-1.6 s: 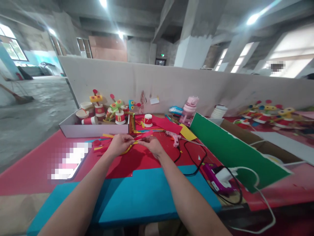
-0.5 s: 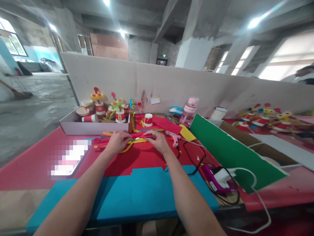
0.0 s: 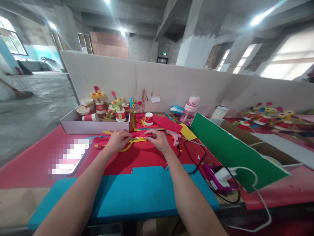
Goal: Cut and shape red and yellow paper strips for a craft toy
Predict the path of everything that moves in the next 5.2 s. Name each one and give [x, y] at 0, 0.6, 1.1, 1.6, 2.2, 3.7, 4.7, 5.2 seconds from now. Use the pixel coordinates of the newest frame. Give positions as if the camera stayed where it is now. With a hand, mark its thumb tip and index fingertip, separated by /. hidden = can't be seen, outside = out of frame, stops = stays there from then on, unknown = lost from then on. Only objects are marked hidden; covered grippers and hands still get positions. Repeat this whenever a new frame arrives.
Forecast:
left hand: [131, 137]/[132, 139] [131, 137]/[132, 139] [132, 137]/[132, 139] [132, 138]/[132, 139] [133, 141]/[132, 142] [137, 141]/[136, 144] stops
right hand: [144, 138]/[144, 135] [144, 136]/[147, 137] [146, 136]/[150, 136] [146, 134]/[149, 129] [148, 133]/[150, 132] [137, 139]/[137, 140] [142, 135]/[143, 135] [141, 136]/[142, 140]

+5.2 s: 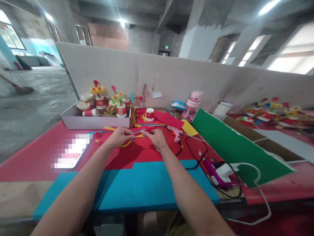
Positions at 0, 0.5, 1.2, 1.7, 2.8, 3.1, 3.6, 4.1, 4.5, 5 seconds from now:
long red paper strip: [138, 133] [142, 130] [135, 142] [154, 122] [152, 127] [152, 129] [141, 108] [145, 128] [144, 130] [148, 153]
left hand: [137, 136]/[134, 140] [135, 136]/[133, 139] [137, 131]/[143, 128] [140, 135]/[139, 141] [137, 137]/[133, 142] [135, 137]/[133, 141] [133, 128]/[133, 135] [142, 137]/[142, 145] [144, 138]/[143, 144] [136, 129]/[136, 134]
right hand: [142, 131]/[143, 135] [155, 124]/[155, 125] [137, 137]/[140, 142] [142, 129]/[143, 136] [168, 121]/[168, 123] [172, 120]/[171, 122] [159, 124]/[155, 125] [147, 129]/[141, 126] [143, 130]/[143, 134] [139, 136]/[138, 145]

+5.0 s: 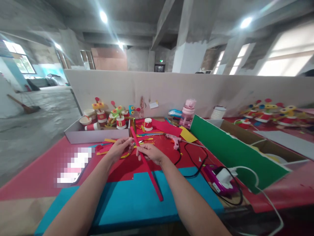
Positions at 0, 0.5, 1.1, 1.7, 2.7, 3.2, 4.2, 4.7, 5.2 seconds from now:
long red paper strip: [146, 163] [142, 157] [142, 158] [139, 151] [140, 151] [138, 146] stops
left hand: [133, 140]/[134, 145] [131, 138]/[129, 145] [134, 145]/[137, 143] [131, 140]/[132, 141] [134, 147]/[138, 142] [132, 142]/[130, 137] [133, 147]/[135, 148] [132, 142]/[133, 144] [133, 145]/[134, 147]
right hand: [137, 147]/[137, 155] [132, 149]/[134, 157] [133, 150]/[133, 159] [135, 145]/[134, 151] [136, 148]/[134, 151] [137, 145]/[138, 147] [138, 149]/[135, 151] [139, 147]/[136, 147] [141, 147]/[140, 148]

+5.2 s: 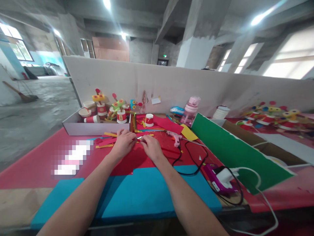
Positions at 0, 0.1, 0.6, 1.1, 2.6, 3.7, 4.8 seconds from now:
left hand: [134, 140]/[136, 142] [134, 140]/[135, 142] [133, 141]/[136, 142] [135, 143]/[138, 144] [134, 141]/[135, 142] [136, 140]/[137, 135] [136, 142]/[134, 142]
right hand: [142, 142]/[141, 143] [142, 142]/[141, 143] [143, 143]/[140, 140] [139, 145]/[137, 145] stops

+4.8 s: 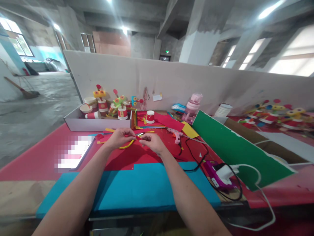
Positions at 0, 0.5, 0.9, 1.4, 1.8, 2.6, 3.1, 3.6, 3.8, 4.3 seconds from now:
long red paper strip: [137, 138] [138, 138] [138, 138] [138, 137] [138, 138] [151, 132] [155, 131] [158, 130] [155, 133] [149, 133]
left hand: [137, 138]/[135, 138] [139, 137]/[137, 138] [140, 137]/[136, 135] [137, 134]/[136, 136] [139, 136]/[136, 138] [140, 130]/[139, 134] [144, 130]/[142, 135] [138, 127]/[136, 131] [143, 130]/[142, 134] [141, 130]/[138, 139]
right hand: [138, 141]/[140, 141] [138, 140]/[138, 140] [138, 140]/[138, 140] [139, 138]/[140, 139] [137, 139]/[138, 142] [143, 130]/[142, 133] [147, 130]/[146, 135] [151, 129]/[150, 134] [149, 129]/[148, 135] [147, 130]/[146, 137]

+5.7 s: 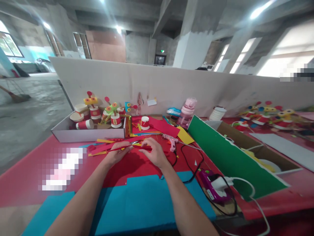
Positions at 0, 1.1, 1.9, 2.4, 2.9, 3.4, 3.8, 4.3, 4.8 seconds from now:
long red paper strip: [136, 147] [136, 148] [134, 151] [133, 150] [131, 149] [130, 150] [133, 151] stops
right hand: [140, 149]/[141, 147] [139, 150]/[139, 150] [136, 153]/[136, 154] [135, 154]/[135, 154] [134, 154]/[135, 153] [135, 155]/[135, 155] [135, 155]/[135, 156] [136, 155]/[140, 158] [138, 156]/[143, 158]

